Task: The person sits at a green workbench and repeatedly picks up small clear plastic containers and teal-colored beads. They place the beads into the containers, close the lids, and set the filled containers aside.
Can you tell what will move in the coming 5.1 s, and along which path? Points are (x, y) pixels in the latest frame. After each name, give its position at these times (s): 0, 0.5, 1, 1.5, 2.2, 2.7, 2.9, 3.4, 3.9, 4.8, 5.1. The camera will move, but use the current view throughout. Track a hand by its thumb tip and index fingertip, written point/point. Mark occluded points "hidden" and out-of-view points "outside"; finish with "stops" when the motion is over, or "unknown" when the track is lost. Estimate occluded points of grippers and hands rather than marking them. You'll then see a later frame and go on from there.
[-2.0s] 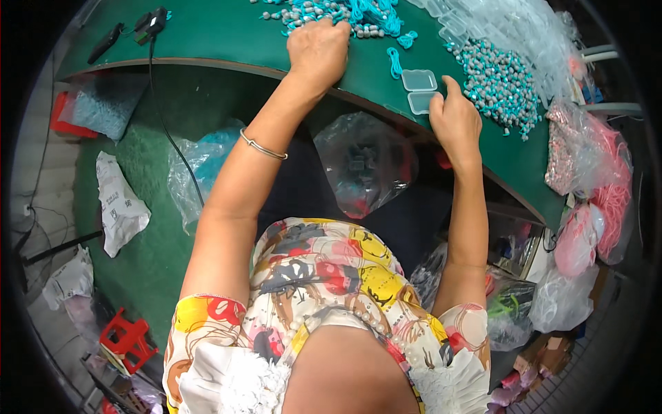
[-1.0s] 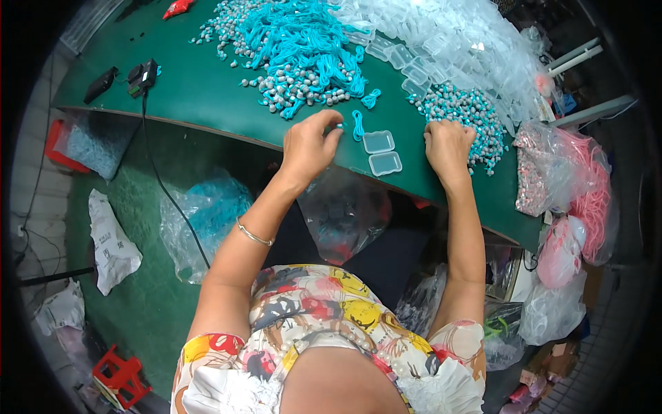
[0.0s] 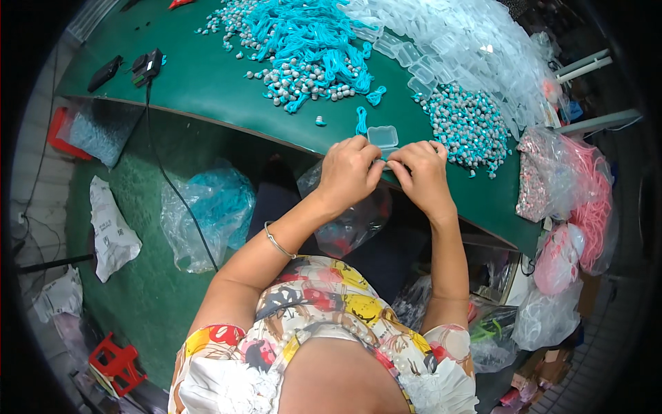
clear hinged plastic box: (384, 145) (384, 152) (383, 149) (383, 148) (386, 156) (386, 158) (382, 157) (380, 210) hidden hidden hidden
clear hinged plastic box: (422, 82) (422, 82) (422, 82) (422, 82) (422, 82) (422, 82) (422, 82) (413, 75) (409, 80) (383, 143) (383, 143)
coiled teal cord: (361, 121) (362, 126) (385, 155) (380, 157) (386, 158) hidden hidden hidden hidden hidden hidden
teal and gray bead: (320, 121) (320, 121) (320, 121) (320, 121) (320, 121) (320, 121) (320, 121) (320, 121) (327, 123) (339, 125) (369, 139)
teal and gray bead: hidden hidden hidden hidden hidden hidden hidden hidden hidden (413, 101) (404, 131)
left hand: (381, 165)/(375, 156) (382, 171)/(380, 149) (379, 170)/(377, 148) (379, 171)/(375, 149) (381, 169)/(377, 139) (379, 163)/(377, 149) (376, 161)/(371, 153) (377, 216)/(373, 205) (323, 127)/(322, 118) (336, 126)/(337, 120) (369, 143)/(368, 132)
right hand: (393, 162)/(393, 160) (374, 122)/(361, 113) (399, 158)/(400, 147) (394, 159)/(390, 148) (396, 149)/(398, 133) (390, 164)/(390, 149) (385, 162)/(384, 153) (411, 78)/(421, 66) (411, 76)/(419, 70) (415, 106)/(417, 101) (405, 138)/(409, 131)

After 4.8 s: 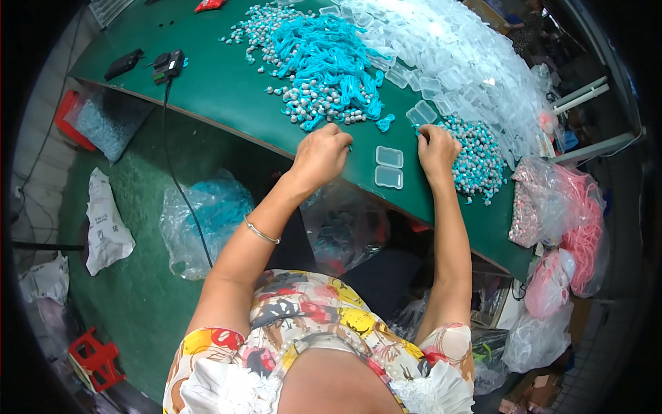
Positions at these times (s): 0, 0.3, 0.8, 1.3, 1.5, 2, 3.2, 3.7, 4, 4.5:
clear hinged plastic box: (389, 168) (389, 168) (389, 165) (388, 167) (385, 167) (384, 166) (386, 175) (380, 178) (390, 219) hidden
coiled teal cord: (385, 122) (385, 122) (385, 122) (383, 123) (386, 129) (384, 170) (383, 177) hidden hidden hidden
teal and gray bead: (350, 148) (376, 163) (379, 171) (382, 178) (379, 179) hidden hidden hidden hidden hidden
teal and gray bead: (418, 130) (408, 158) (392, 175) (393, 180) (391, 181) hidden hidden hidden hidden hidden
left hand: (346, 148)/(348, 143) (376, 166)/(376, 156) (382, 179)/(380, 173) (383, 188)/(385, 164) (380, 188)/(383, 163) (378, 188)/(380, 162) (381, 187)/(383, 159) (375, 180)/(371, 172) (383, 225)/(377, 214) (347, 130)/(348, 121)
right hand: (420, 135)/(421, 130) (409, 164)/(413, 157) (394, 181)/(396, 180) (393, 128)/(390, 121) (393, 131)/(390, 121) (397, 173)/(395, 164) (397, 173)/(401, 163) (382, 188)/(381, 176) (418, 119)/(433, 105) (424, 124)/(430, 111)

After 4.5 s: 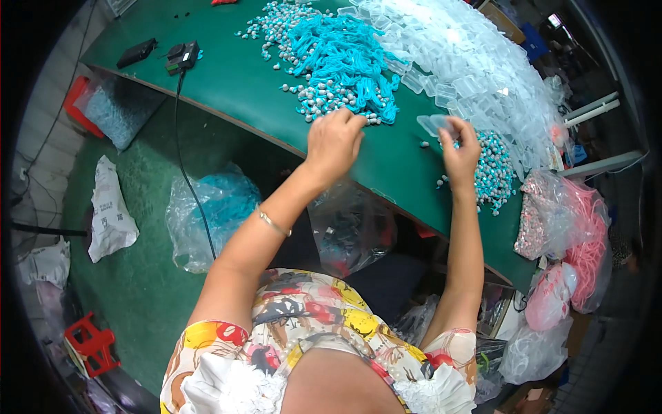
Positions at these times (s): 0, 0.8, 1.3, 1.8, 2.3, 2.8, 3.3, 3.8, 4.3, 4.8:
clear hinged plastic box: (434, 125) (393, 170) (393, 165) (393, 167) (393, 167) (393, 168) (394, 174) (390, 182) hidden hidden
coiled teal cord: hidden hidden hidden (391, 114) (406, 161) (394, 175) (393, 176) hidden hidden hidden
teal and gray bead: (424, 144) (415, 156) (398, 175) (396, 179) (396, 181) hidden hidden hidden hidden hidden
teal and gray bead: hidden (376, 147) (382, 162) (387, 178) (387, 178) hidden hidden hidden hidden hidden
left hand: (362, 133)/(363, 123) (378, 151)/(378, 142) (387, 181)/(391, 173) (385, 188)/(388, 166) (385, 187)/(387, 165) (384, 187)/(386, 165) (387, 186)/(390, 158) (384, 183)/(379, 176) (388, 223)/(386, 210) (385, 175)/(389, 165)
right hand: (438, 132)/(445, 118) (415, 158)/(417, 155) (400, 179)/(404, 178) (388, 117)/(396, 108) (415, 169)/(415, 159) (406, 170)/(406, 161) (405, 175)/(411, 162) (389, 189)/(391, 178) (458, 110)/(462, 102) (458, 70)/(470, 69)

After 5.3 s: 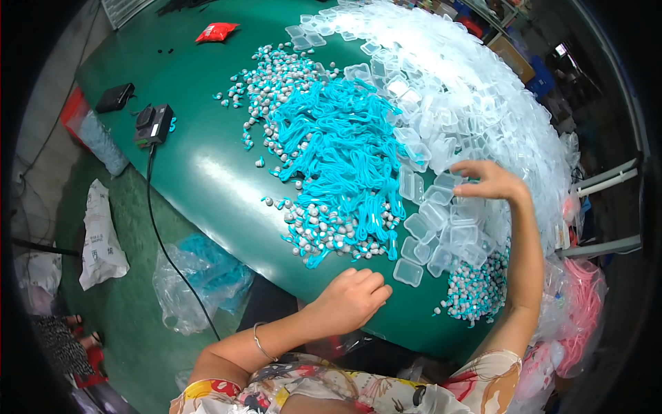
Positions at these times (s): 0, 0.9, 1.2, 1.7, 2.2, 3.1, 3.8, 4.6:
clear hinged plastic box: (412, 263) (412, 263) (412, 263) (376, 270) (371, 277) (370, 301) (370, 301) (374, 295)
teal and gray bead: hidden hidden hidden hidden hidden (291, 228) (348, 304) hidden
left hand: (381, 304)/(386, 294) (383, 294)/(384, 286) (382, 288)/(382, 282) (306, 248)/(305, 242) (315, 246)/(311, 242) (293, 233)/(292, 219) (349, 309)/(357, 296) (362, 301)/(368, 298)
right hand: (456, 192)/(453, 171) (423, 141)/(427, 126) (472, 133)/(474, 127) (391, 290)/(393, 278) (373, 292)/(382, 282) (467, 310)/(472, 307) (442, 328)/(446, 323) (382, 308)/(380, 304)

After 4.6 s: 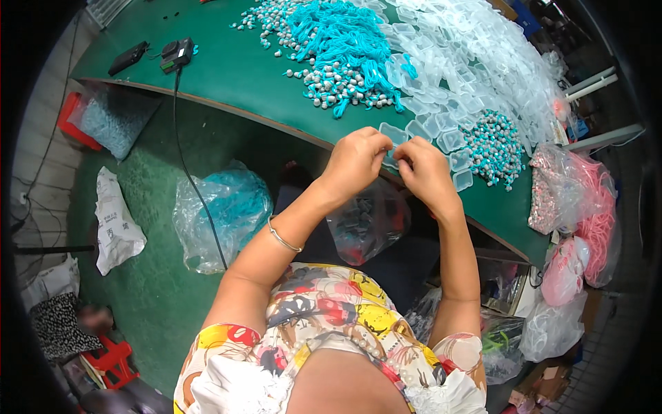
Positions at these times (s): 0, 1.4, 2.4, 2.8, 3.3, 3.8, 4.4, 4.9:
clear hinged plastic box: (392, 144) (388, 148) (387, 147) (383, 145) (388, 148) (390, 173) hidden hidden
clear hinged plastic box: (444, 171) (444, 171) (444, 171) (444, 171) (444, 171) (444, 171) (428, 172) (425, 170)
coiled teal cord: hidden (399, 98) (397, 136) (380, 153) (386, 153) hidden hidden hidden
left hand: (382, 151)/(387, 145) (378, 169)/(381, 146) (378, 169)/(377, 146) (377, 167)/(378, 144) (380, 168)/(379, 137) (387, 175)/(381, 165) (390, 214)/(389, 205) (364, 110)/(373, 105)
right hand: (402, 160)/(400, 155) (402, 105)/(408, 103) (406, 144)/(408, 140) (392, 150)/(391, 146) (398, 139)/(402, 126) (389, 183)/(395, 169) (419, 192)/(423, 175) (431, 163)/(432, 148)

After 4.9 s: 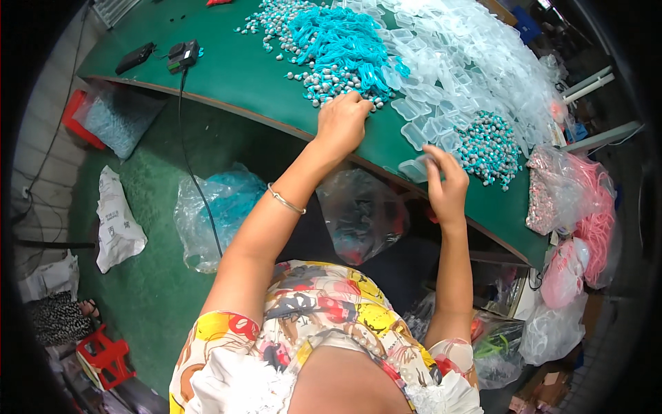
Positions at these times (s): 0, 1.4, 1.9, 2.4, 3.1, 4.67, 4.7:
clear hinged plastic box: (419, 168) (387, 145) stops
clear hinged plastic box: hidden (456, 172) (465, 188) stops
teal and gray bead: hidden hidden (440, 174) (411, 164) (388, 155) stops
left hand: (361, 111)/(370, 107) (373, 150)/(372, 142) (374, 150)/(371, 144) (374, 149)/(374, 133) (378, 165)/(377, 141) stops
right hand: (426, 162)/(427, 147) (443, 180)/(454, 167) (459, 193)/(469, 177) (413, 165)/(416, 160) (393, 156)/(398, 151) (385, 143)/(385, 138) (388, 136)/(387, 131)

